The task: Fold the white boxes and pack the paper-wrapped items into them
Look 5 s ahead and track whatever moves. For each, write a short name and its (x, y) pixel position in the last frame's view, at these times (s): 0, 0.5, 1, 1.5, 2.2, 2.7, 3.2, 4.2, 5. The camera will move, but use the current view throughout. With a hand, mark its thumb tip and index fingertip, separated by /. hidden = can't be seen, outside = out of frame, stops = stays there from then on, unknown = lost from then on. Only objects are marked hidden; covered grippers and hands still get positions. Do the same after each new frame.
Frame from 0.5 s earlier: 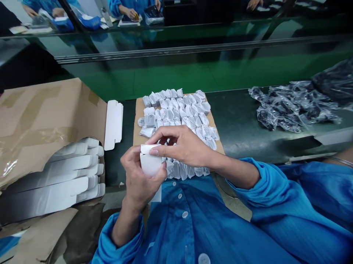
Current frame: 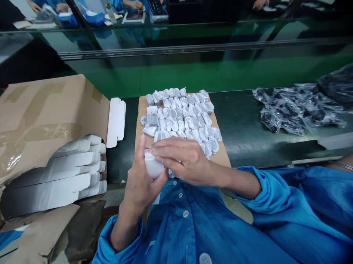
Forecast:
white folding box: (154, 169) (126, 169) (149, 146) (152, 153) (140, 166) (139, 169) (133, 169) (239, 135) (239, 135)
white folding box: (116, 122) (116, 122) (116, 122) (116, 122) (116, 122) (116, 122) (116, 122) (114, 118) (170, 157)
paper-wrapped item: (153, 119) (153, 119) (153, 118) (185, 119) (179, 151) (173, 152) (171, 155) hidden hidden
right hand: (158, 158)/(149, 156) (144, 186)/(138, 149) (156, 115)/(145, 116) (188, 120)/(181, 113) (187, 154)/(180, 150) (180, 154)/(172, 145) (178, 160)/(173, 142) (243, 107)/(247, 105) (187, 162)/(178, 143)

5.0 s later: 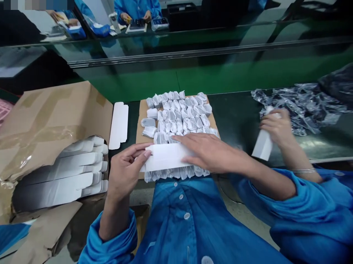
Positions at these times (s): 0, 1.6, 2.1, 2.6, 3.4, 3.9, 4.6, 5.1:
white folding box: (167, 156) (155, 162) (163, 181) (161, 179) (135, 175) (143, 146) (155, 149) (151, 150)
paper-wrapped item: (148, 122) (148, 122) (148, 122) (148, 122) (148, 122) (148, 122) (185, 119) (192, 116)
right hand: (183, 160)/(175, 143) (163, 176)/(157, 142) (158, 163)/(159, 160) (164, 167)/(153, 162) (150, 193)/(145, 156) (151, 147)/(147, 145) (186, 109)/(185, 112) (193, 127)/(190, 118)

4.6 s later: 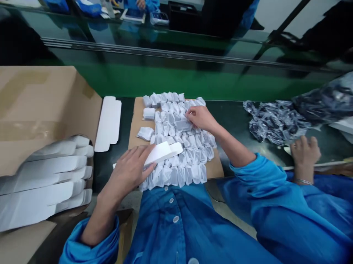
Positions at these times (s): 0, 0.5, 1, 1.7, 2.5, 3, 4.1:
white folding box: (154, 155) (151, 156) (145, 176) (150, 178) (216, 153) (250, 141) hidden
white folding box: (108, 123) (108, 123) (108, 123) (108, 123) (109, 119) (173, 115) hidden
paper-wrapped item: (184, 123) (194, 121) (176, 162) (177, 163) hidden hidden hidden
left hand: (152, 162)/(153, 145) (161, 157)/(172, 149) (156, 176)/(171, 175) (159, 177)/(179, 174) (122, 126)/(113, 117) (162, 159)/(155, 136) (115, 242)/(125, 236)
right hand: (188, 113)/(185, 116) (194, 133)/(192, 123) (185, 164)/(177, 157) (182, 165)/(173, 161) unknown

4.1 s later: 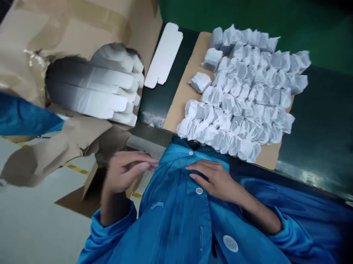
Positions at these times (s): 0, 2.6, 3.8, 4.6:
white folding box: hidden (84, 149) outside (299, 176)
left hand: (153, 162)/(159, 163) (105, 182)/(98, 179) outside/(96, 263) (212, 140)/(213, 134)
right hand: (191, 176)/(185, 170) (87, 147)/(89, 143) (143, 238)/(105, 243) (268, 167)/(275, 150)

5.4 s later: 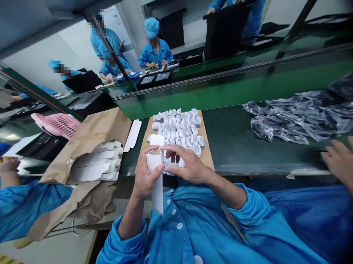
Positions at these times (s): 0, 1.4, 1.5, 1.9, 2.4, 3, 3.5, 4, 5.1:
white folding box: (156, 172) (150, 156) (152, 157) (155, 161) (154, 149) (157, 152) (155, 153) (154, 152) (139, 152)
paper-wrapped item: hidden hidden hidden hidden hidden (190, 167) (187, 136) (184, 131) (165, 150)
left hand: (163, 164)/(156, 147) (160, 161)/(154, 142) (161, 163)/(156, 144) (162, 165)/(160, 148) (155, 158)/(147, 136) (167, 156)/(165, 143) (167, 156)/(164, 143) (163, 155)/(175, 154) (158, 156)/(168, 152)
right hand: (164, 169)/(160, 150) (154, 150)/(149, 148) (154, 154)/(151, 150) (157, 159)/(153, 155) (163, 158)/(161, 153) (187, 173)/(188, 162) (182, 139)/(190, 135) (186, 138)/(185, 130) (167, 154)/(163, 146)

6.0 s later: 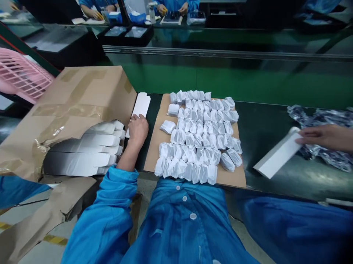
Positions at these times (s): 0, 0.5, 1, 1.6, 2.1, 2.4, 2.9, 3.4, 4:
white folding box: (235, 150) (270, 151) (270, 151) hidden hidden hidden hidden hidden hidden
white folding box: (140, 110) (140, 110) (140, 110) (140, 110) (140, 110) (140, 110) (140, 110) (140, 110) (157, 116)
row of paper-wrapped items: (186, 171) (186, 171) (182, 172) (195, 126) (201, 109) stops
row of paper-wrapped items: (190, 154) (190, 154) (190, 154) (190, 154) (190, 154) (194, 155) (203, 151) (209, 122) (209, 122)
left hand: (143, 120)/(140, 116) (149, 135)/(140, 125) (171, 176)/(165, 166) (181, 138)/(170, 121) unknown

